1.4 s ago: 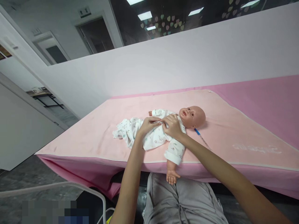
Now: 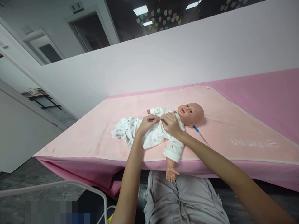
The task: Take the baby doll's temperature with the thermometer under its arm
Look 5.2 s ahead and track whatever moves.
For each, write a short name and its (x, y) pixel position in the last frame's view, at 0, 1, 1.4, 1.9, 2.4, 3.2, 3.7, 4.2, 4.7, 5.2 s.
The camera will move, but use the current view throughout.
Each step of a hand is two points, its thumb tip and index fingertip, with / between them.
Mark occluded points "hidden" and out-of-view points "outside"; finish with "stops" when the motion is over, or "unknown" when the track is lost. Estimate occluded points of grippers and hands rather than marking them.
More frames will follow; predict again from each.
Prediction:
glass thermometer with blue end: (200, 134) (200, 134) (200, 134) (200, 134) (200, 134) (200, 134) (211, 136) hidden hidden hidden
left hand: (160, 120)/(161, 120) (150, 127)/(149, 127) (152, 128)/(151, 127) (150, 129)/(151, 128) (148, 128)/(148, 129) (172, 119)/(171, 116) (161, 109)/(161, 107) (163, 111)/(163, 109) (158, 110)/(157, 104) (156, 113)/(157, 111)
right hand: (163, 119)/(159, 121) (164, 119)/(160, 119) (164, 119)/(160, 119) (164, 119)/(160, 119) (164, 119)/(160, 119) (205, 137)/(206, 134) (221, 140)/(220, 140) (169, 113)/(167, 115) (166, 113)/(167, 113) (168, 114)/(167, 116)

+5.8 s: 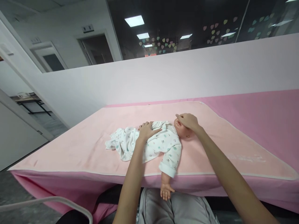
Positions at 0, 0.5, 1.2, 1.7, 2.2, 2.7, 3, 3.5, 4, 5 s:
right hand: (176, 116)/(180, 123) (185, 116)/(183, 117) (194, 111)/(191, 112) (188, 115)/(184, 117) (188, 116)/(184, 118) (188, 115)/(185, 116) (188, 115)/(186, 115) (188, 115)/(185, 116) (188, 115)/(186, 114) (188, 115)/(185, 118)

